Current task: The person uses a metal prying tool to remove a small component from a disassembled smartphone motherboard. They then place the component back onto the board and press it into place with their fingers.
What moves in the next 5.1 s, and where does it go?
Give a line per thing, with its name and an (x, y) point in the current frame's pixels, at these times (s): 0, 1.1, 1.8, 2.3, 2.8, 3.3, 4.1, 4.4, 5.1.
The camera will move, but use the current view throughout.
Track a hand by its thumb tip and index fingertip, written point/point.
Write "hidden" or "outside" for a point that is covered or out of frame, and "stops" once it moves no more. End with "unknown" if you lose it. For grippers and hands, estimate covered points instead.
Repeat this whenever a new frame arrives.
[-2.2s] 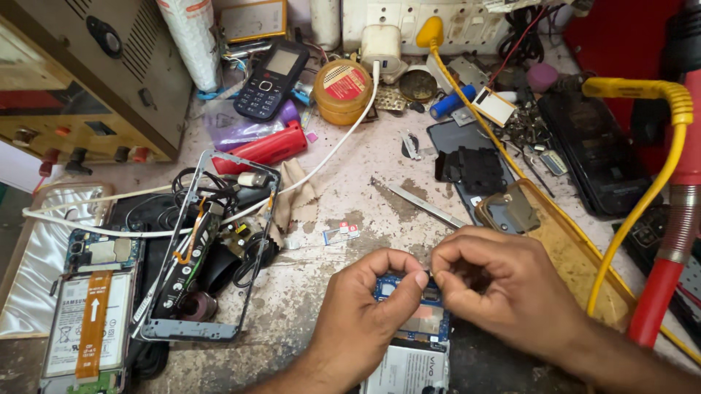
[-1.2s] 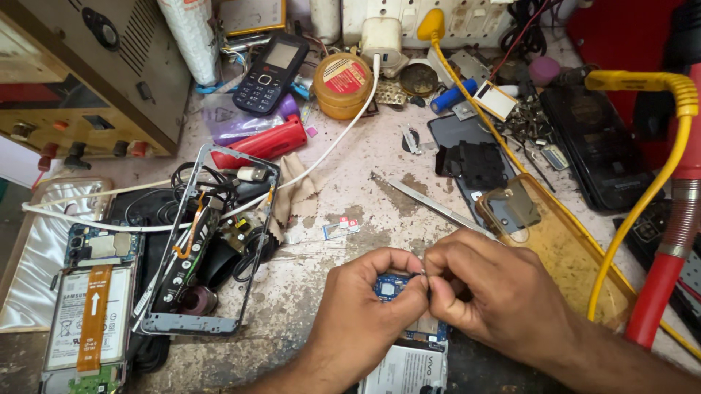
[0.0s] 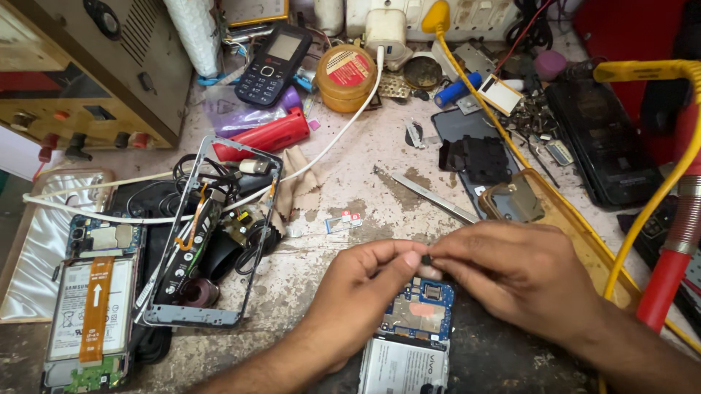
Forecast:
opened Vivo smartphone with blue motherboard: (409, 344) (416, 317) (432, 309) (445, 318) (449, 323) stops
tiny black camera module: (426, 259) (424, 270) (438, 260) (433, 261) (420, 265) (419, 277) (417, 274) (420, 277) hidden
left hand: (416, 258)/(435, 259) (383, 270)/(382, 187) (407, 282)/(421, 240) (407, 280)/(436, 245) (399, 274)/(435, 242) (398, 279)/(434, 241) (418, 285)/(434, 234) (423, 295)/(430, 234) (426, 294)/(437, 231)
right hand: (444, 267)/(437, 251) (438, 284)/(425, 265) (457, 271)/(448, 255) (447, 272)/(436, 251) (436, 279)/(432, 257) (437, 285)/(428, 264) (433, 279)/(423, 255) (437, 279)/(429, 260) (440, 275)/(428, 258)

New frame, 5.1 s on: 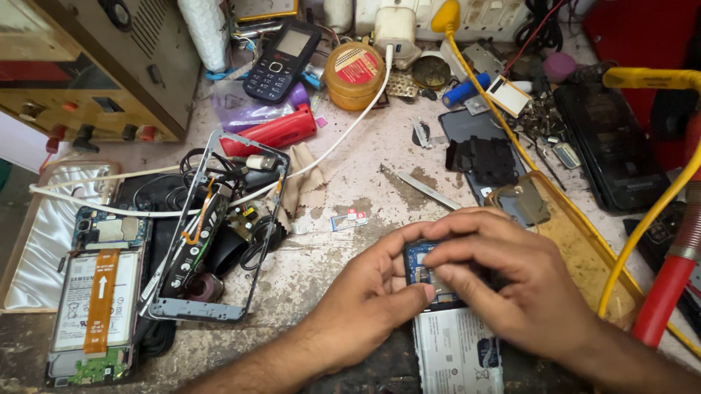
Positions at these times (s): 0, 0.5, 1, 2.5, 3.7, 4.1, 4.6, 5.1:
opened Vivo smartphone with blue motherboard: (453, 322) (457, 325) (460, 326) (410, 298) (382, 281) (390, 286) (408, 303) (416, 302)
small square silver-edged camera module: hidden hidden hidden hidden (450, 329) (450, 329) (454, 261) (441, 245)
left hand: (431, 293)/(443, 231) (431, 297)/(411, 216) (432, 303)/(406, 209) (377, 253)/(377, 196) (353, 224)/(357, 172) (360, 231)/(365, 172) (373, 245)/(404, 210) (381, 256)/(405, 195)
right hand: (446, 274)/(435, 258) (436, 275)/(420, 244) (435, 278)/(421, 245) (501, 275)/(492, 264) (468, 312)/(476, 294) (467, 349)/(459, 327) (468, 270)/(469, 247) (453, 253)/(453, 234)

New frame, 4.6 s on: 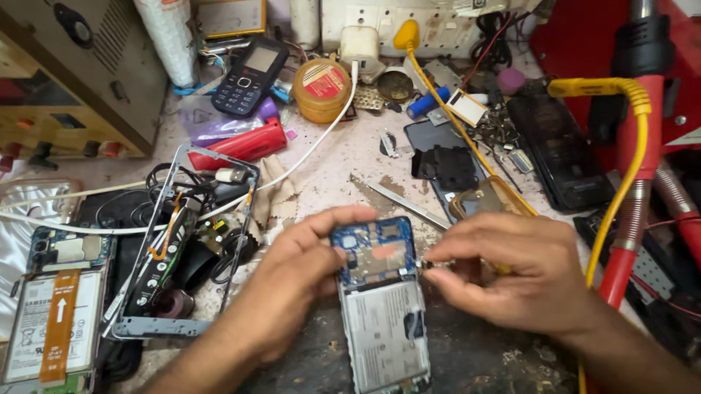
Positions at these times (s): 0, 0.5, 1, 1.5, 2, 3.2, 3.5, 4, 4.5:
small square silver-edged camera module: (422, 264) (409, 249) (424, 227) (390, 219) (364, 235) hidden hidden hidden hidden
left hand: (346, 251)/(375, 217) (355, 262)/(376, 203) (349, 261)/(374, 218) (363, 256)/(385, 217) (358, 251)/(379, 213) (357, 236)/(384, 219) (362, 243)/(380, 205) (363, 249)/(364, 194) (360, 248)/(363, 193)
right hand: (435, 271)/(435, 249) (421, 256)/(419, 237) (433, 245)/(434, 232) (414, 234)/(404, 219) (376, 239)/(385, 223) (381, 257)/(365, 236) (396, 231)/(379, 213) (381, 242)/(372, 224) (385, 237)/(372, 220)

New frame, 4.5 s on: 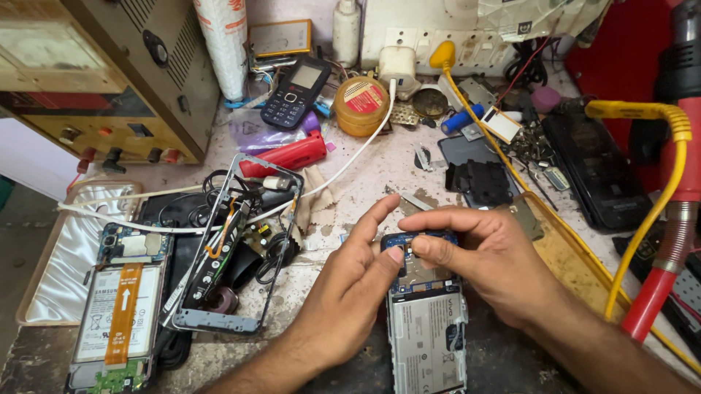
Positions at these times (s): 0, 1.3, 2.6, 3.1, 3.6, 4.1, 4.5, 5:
opened Vivo smartphone with blue motherboard: (425, 313) (407, 295) (388, 273) (416, 287) (402, 282) (400, 279) (402, 283) (399, 277)
small square silver-edged camera module: hidden hidden (337, 208) (376, 234) (354, 218) (349, 213) (356, 217) (345, 208)
left hand: (397, 254)/(398, 202) (377, 224)/(373, 175) (402, 257)/(353, 182) (433, 287)/(380, 204) (414, 270)/(370, 196) (409, 263)/(366, 192) (414, 271)/(376, 191) (403, 256)/(366, 191)
right hand: (419, 245)/(405, 228) (452, 277)/(431, 249) (434, 275)/(429, 245) (448, 249)/(456, 235) (484, 214)/(477, 209) (444, 258)/(437, 243) (445, 261)/(438, 246) (448, 255)/(439, 227)

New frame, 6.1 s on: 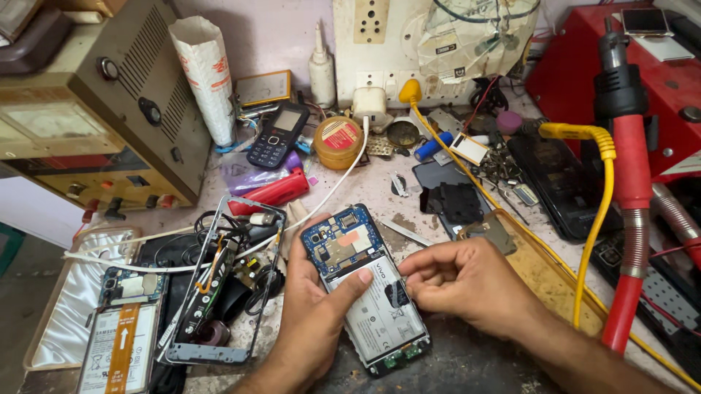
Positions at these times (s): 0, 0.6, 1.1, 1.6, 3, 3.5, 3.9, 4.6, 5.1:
opened Vivo smartphone with blue motherboard: (365, 290) (376, 301) (382, 307) (381, 310) (366, 316) (364, 315) stops
small square silver-edged camera module: (315, 238) (330, 248) (338, 252) (341, 255) (330, 255) (324, 254) (322, 253) (317, 261) (318, 260)
left hand: (368, 273)/(331, 219) (382, 289)/(347, 228) (391, 298)/(356, 233) (392, 299)/(358, 234) (382, 278)/(363, 255) (384, 281)/(357, 256) (382, 284)/(354, 253) (385, 290)/(349, 265) (385, 292)/(348, 263)
right hand: (411, 290)/(401, 272) (415, 278)/(405, 269) (420, 273)/(409, 268) (420, 278)/(412, 272) (405, 282)/(395, 278) (404, 286)/(394, 281) (404, 282)/(393, 274) (409, 289)/(398, 278) (409, 289)/(398, 278)

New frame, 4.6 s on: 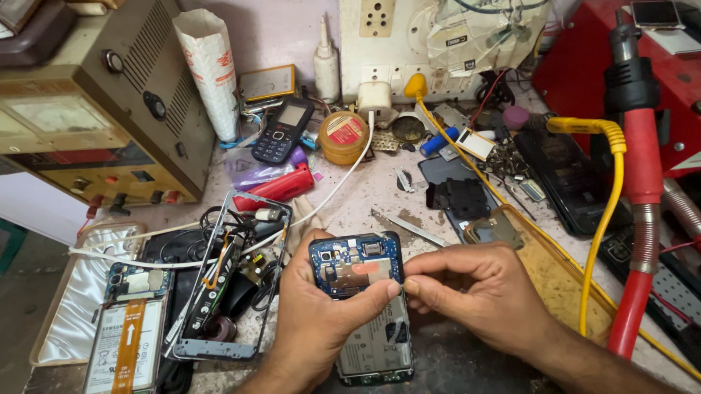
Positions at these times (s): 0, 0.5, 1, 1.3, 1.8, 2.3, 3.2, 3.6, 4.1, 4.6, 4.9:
opened Vivo smartphone with blue motherboard: (368, 310) (368, 308) (368, 307) (370, 306) (368, 308) (365, 310) (368, 312) (366, 314) (363, 312) (364, 283) (381, 260)
small square silver-edged camera module: (325, 256) (326, 256) (327, 258) (328, 260) (325, 268) (323, 274) (327, 266) (325, 264) (324, 261) hidden hidden
left hand: (393, 286)/(356, 261) (393, 288)/(356, 258) (394, 287)/(354, 261) (395, 291)/(357, 261) (396, 295)/(357, 266) (397, 297)/(355, 272) (391, 295)/(344, 219) (389, 295)/(342, 224) (385, 290)/(348, 231) (332, 242)/(313, 198) (325, 249)/(323, 192)
right hand: (416, 285)/(405, 275) (416, 285)/(405, 275) (419, 287)/(409, 277) (422, 288)/(413, 276) (421, 293)/(412, 282) (419, 298)/(413, 285) (417, 297)/(412, 280) (413, 299)/(407, 283) (412, 299)/(408, 283) (375, 366)/(380, 237) (410, 341)/(377, 234)

